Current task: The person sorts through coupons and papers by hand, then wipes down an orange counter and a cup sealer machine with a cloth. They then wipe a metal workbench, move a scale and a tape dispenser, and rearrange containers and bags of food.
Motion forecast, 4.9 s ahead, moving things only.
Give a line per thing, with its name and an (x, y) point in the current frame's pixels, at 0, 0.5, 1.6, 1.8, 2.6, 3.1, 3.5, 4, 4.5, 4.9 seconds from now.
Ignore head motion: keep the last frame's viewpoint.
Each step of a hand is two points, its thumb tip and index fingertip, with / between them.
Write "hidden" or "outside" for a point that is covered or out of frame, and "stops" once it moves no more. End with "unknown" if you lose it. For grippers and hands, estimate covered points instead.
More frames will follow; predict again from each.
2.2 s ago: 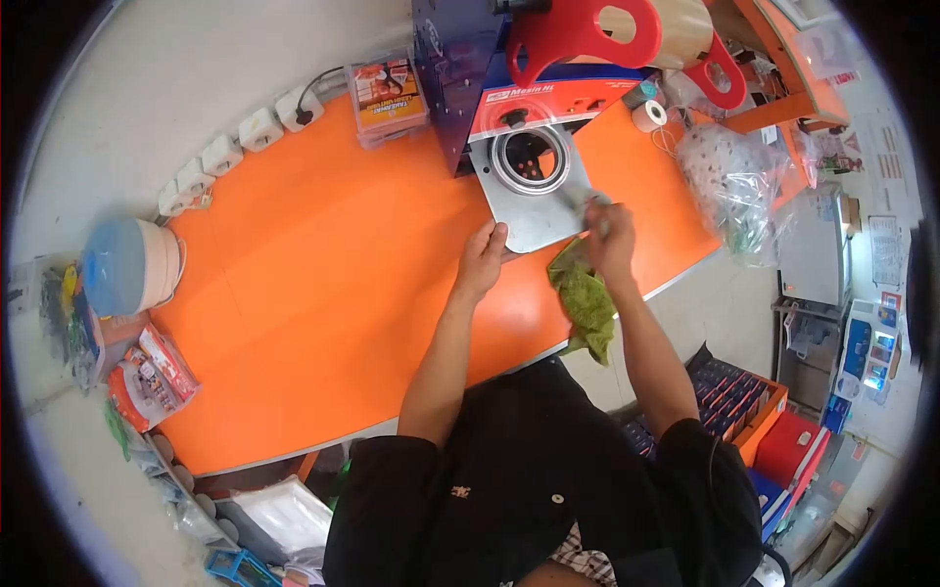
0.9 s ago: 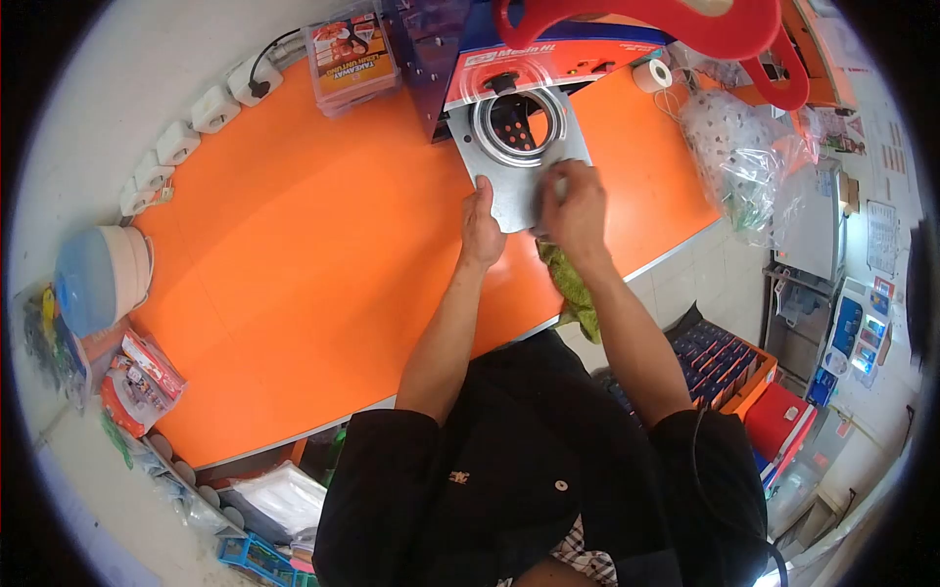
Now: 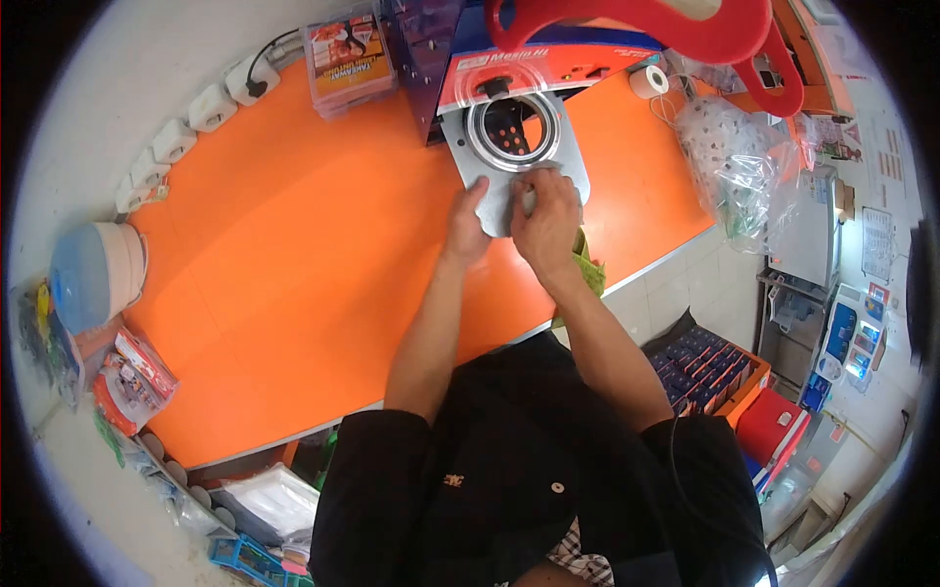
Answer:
grey cloth: (526, 191) (495, 224) (487, 191) (514, 206) (494, 224) (541, 195) (564, 192) (582, 123) (546, 197) (478, 127)
metal sliding tray of the cup sealer: (519, 161) (519, 160) (518, 160) (518, 160) (517, 162) (518, 164) (519, 164) (520, 161) (524, 163) (538, 166)
left hand: (472, 169)/(500, 164) (460, 141)/(494, 155) (466, 143)/(500, 143) (466, 141)/(501, 139) (466, 139)/(500, 142) (468, 141)/(498, 140) (468, 142)/(494, 136) (498, 201)/(494, 191) (510, 237)/(504, 218) (516, 234)/(515, 220)
right hand: (532, 193)/(533, 186) (503, 236)/(501, 224) (493, 220)/(491, 209) (508, 221)/(505, 211) (496, 233)/(497, 223) (529, 188)/(533, 180) (569, 200)/(573, 194) (574, 134)/(578, 130) (538, 218)/(537, 211) (477, 146)/(479, 140)

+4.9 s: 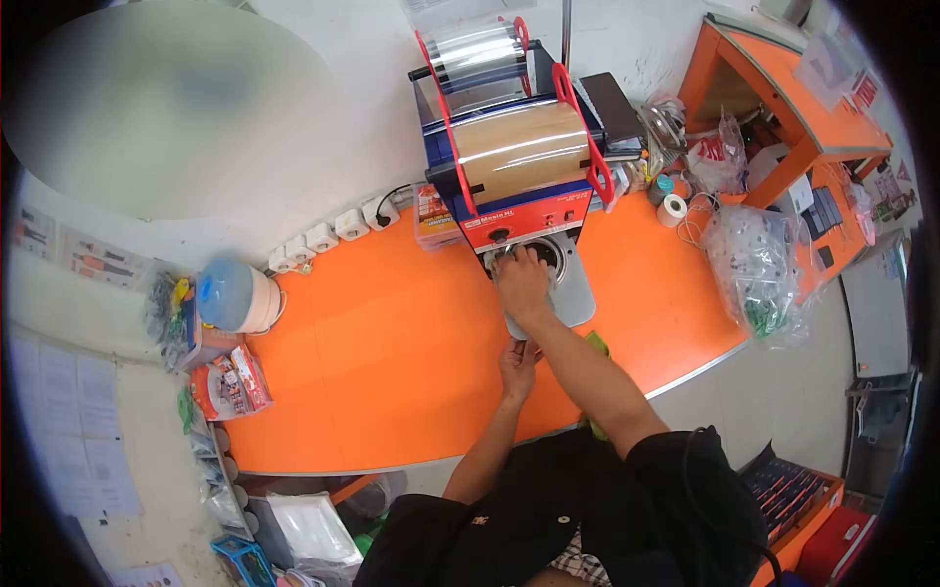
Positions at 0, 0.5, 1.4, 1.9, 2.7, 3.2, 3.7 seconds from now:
grey cloth: (502, 261) (626, 360) (550, 306) (619, 532) (615, 284) (603, 269) (500, 390)
green cloth: (596, 352) (596, 352) (432, 425) (400, 332) (366, 413) (365, 418) (334, 304)
metal sliding tray of the cup sealer: (545, 288) (524, 250) stops
left hand: (533, 337)/(535, 328) (504, 260)/(508, 258) (440, 439)/(440, 419) (400, 335)/(387, 321) (365, 403)/(354, 396) (389, 410)/(368, 406) (347, 309)/(326, 302)
right hand: (501, 274)/(503, 270) (634, 335)/(631, 332) (552, 325)/(554, 312) (636, 520)/(630, 527) (621, 296)/(621, 283) (606, 279)/(602, 275) (510, 400)/(512, 397)

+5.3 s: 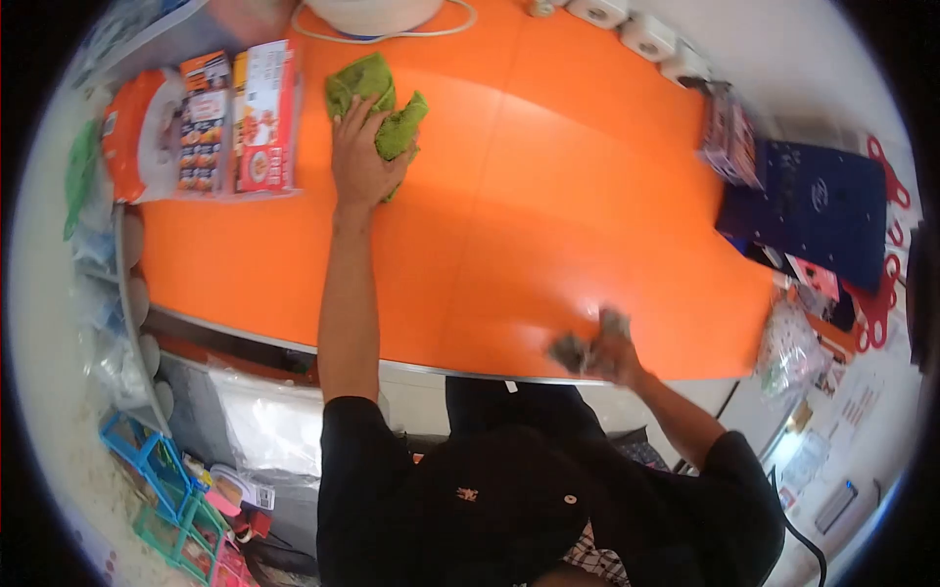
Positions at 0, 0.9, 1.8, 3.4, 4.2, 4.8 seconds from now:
grey cloth: (590, 343) (685, 334) (636, 214) (691, 374) (758, 277) (705, 375)
green cloth: (376, 112) (260, 310) (302, 270) (683, 354) (670, 283) (593, 413)
left hand: (416, 145)/(398, 114) (277, 313)/(259, 299) (337, 301)/(321, 278) (677, 363)/(687, 347) (669, 309)/(670, 279) (589, 424)/(594, 411)
right hand: (615, 311)/(593, 316) (676, 336)/(681, 339) (606, 210)/(626, 197) (685, 384)/(682, 379) (760, 271)/(767, 265) (702, 376)/(694, 374)

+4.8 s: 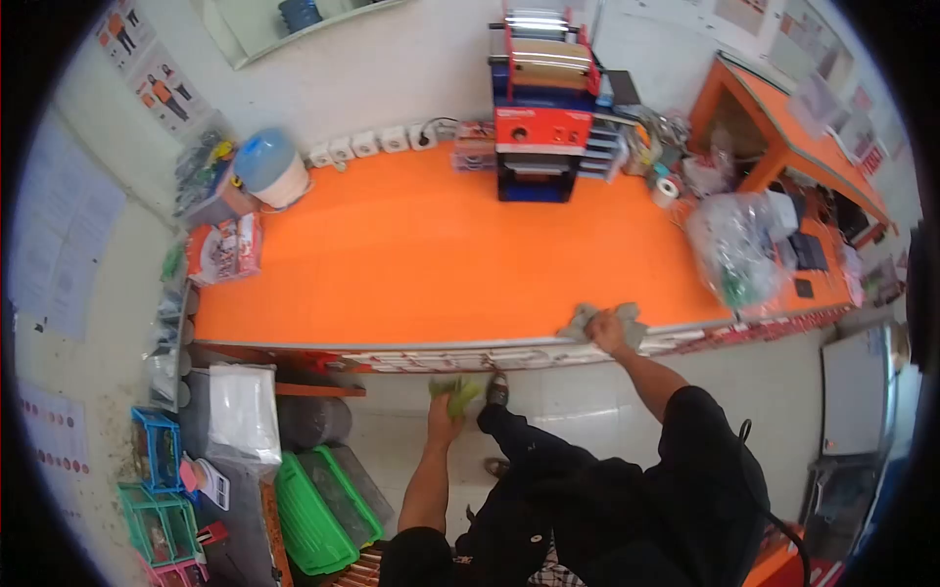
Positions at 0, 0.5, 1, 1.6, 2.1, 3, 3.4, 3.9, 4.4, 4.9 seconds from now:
grey cloth: (602, 324) (676, 312) (536, 325) (513, 280) (269, 371) (209, 325) (201, 313) (193, 300) (227, 318) (231, 321)
green cloth: (455, 395) (504, 559) (545, 542) (537, 540) (268, 474) (223, 412) (234, 304) (238, 320) (218, 367) (223, 353)
pack of white plastic bags: (242, 412) (242, 412) (242, 412) (242, 412) (242, 412) (207, 378) (223, 325) (203, 328) (206, 326) (218, 321)
left hand: (460, 410)/(456, 393) (504, 556)/(498, 561) (552, 538)/(541, 543) (513, 550)/(537, 553) (243, 466)/(241, 474) (197, 397)/(204, 401) (218, 309)/(224, 307) (219, 316)/(228, 317) (194, 355)/(201, 358) (200, 345)/(206, 353)
right hand: (594, 326)/(587, 332) (702, 297)/(685, 292) (543, 300)/(534, 301) (504, 301)/(514, 279) (249, 378)/(252, 358) (201, 345)/(206, 340) (207, 312)/(204, 311) (187, 303)/(186, 297) (215, 318)/(228, 308) (221, 325)/(219, 310)

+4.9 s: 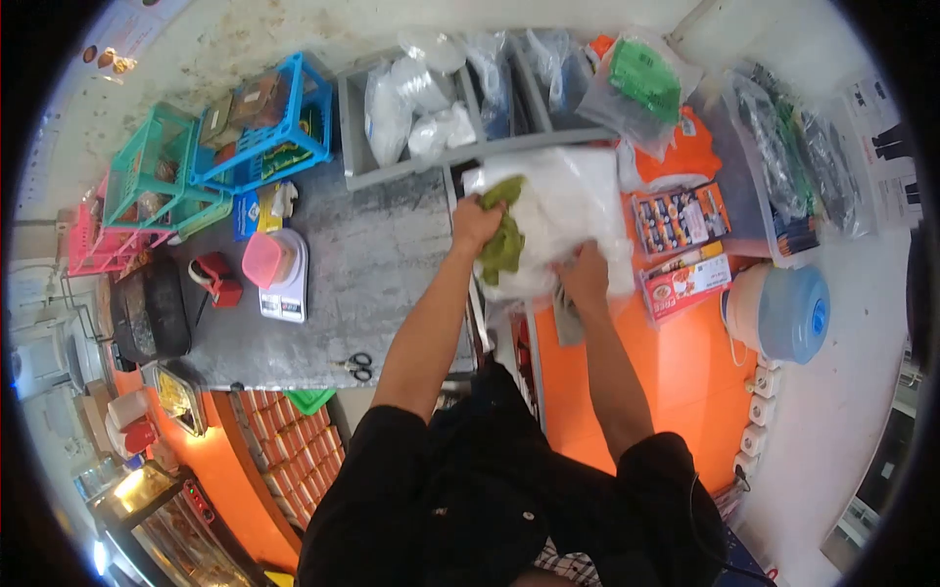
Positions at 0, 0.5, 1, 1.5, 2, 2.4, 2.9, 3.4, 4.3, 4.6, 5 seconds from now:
grey cloth: (568, 313) (575, 314) (397, 236) (395, 267) (395, 267) (395, 267) (395, 267) (290, 232) (349, 225) (352, 283) (429, 276)
green cloth: (501, 230) (362, 333) (254, 360) (252, 352) stops
pack of white plastic bags: (555, 223) (536, 217) (544, 222) stops
small container with pink lid: (267, 260) (267, 260) (267, 260) (261, 259) (231, 86) (243, 85) stops
white digital kitchen scale: (284, 282) (284, 282) (284, 282) (284, 282) (262, 275) (241, 262) (241, 262) (265, 278) (276, 280) (296, 276) (301, 280)
left hand: (503, 202)/(490, 204) (345, 329)/(338, 326) (272, 377)/(242, 370) (312, 411)/(301, 400) (246, 294)/(233, 284) (239, 140)/(240, 129) (256, 243)/(232, 223) (307, 306)/(254, 284) (301, 305)/(266, 277) (303, 263)/(297, 236) (313, 287)/(298, 239)
right hand: (555, 267)/(580, 252) (553, 298)/(557, 259) (399, 271)/(384, 249) (254, 299)/(247, 239) (219, 104)/(215, 62) (255, 124)/(249, 59) (250, 144)/(259, 96) (282, 242)/(277, 229) (335, 216)/(352, 223) (322, 300)/(325, 294) (424, 260)/(438, 261)

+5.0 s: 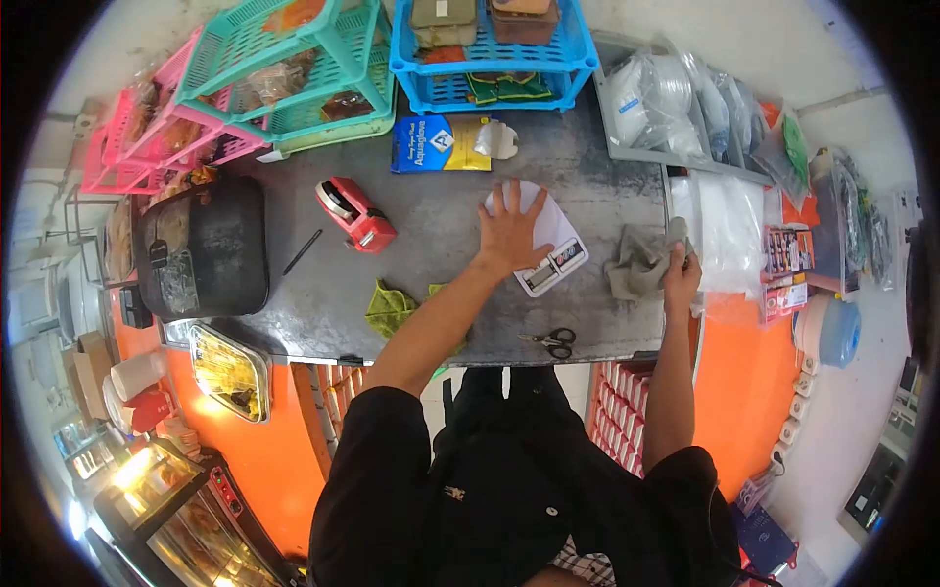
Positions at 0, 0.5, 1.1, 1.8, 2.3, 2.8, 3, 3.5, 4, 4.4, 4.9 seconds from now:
grey cloth: (643, 260) (554, 240) (569, 254) (573, 267) (572, 266) (572, 267) (573, 267) (572, 267) (572, 265) (574, 265) (594, 279)
white digital kitchen scale: (536, 238) (520, 240) (508, 256) (439, 30) (444, 22) stops
blue and yellow glove box: (451, 144) (451, 144) (451, 144) (451, 144) (451, 144) (478, 194) (485, 159) (470, 113) (458, 93) stops
red tape dispenser: (355, 214) (355, 214) (355, 214) (355, 214) (355, 214) (355, 214) (355, 214) (355, 214) (349, 212) (412, 208) (620, 92)
left hand: (547, 248)/(541, 189) (538, 236)/(545, 223) (485, 249)/(506, 230) (444, 27)/outside (462, 123)/(452, 99) (472, 225)/(495, 160) (478, 176)/(524, 139) (474, 148)/(488, 102) (376, 221)/(325, 232) (430, 233)/(394, 218) (647, 123)/(616, 85)
right hand: (668, 247)/(668, 249) (545, 279)/(552, 253) (570, 278)/(572, 257) (577, 284)/(582, 273) stops

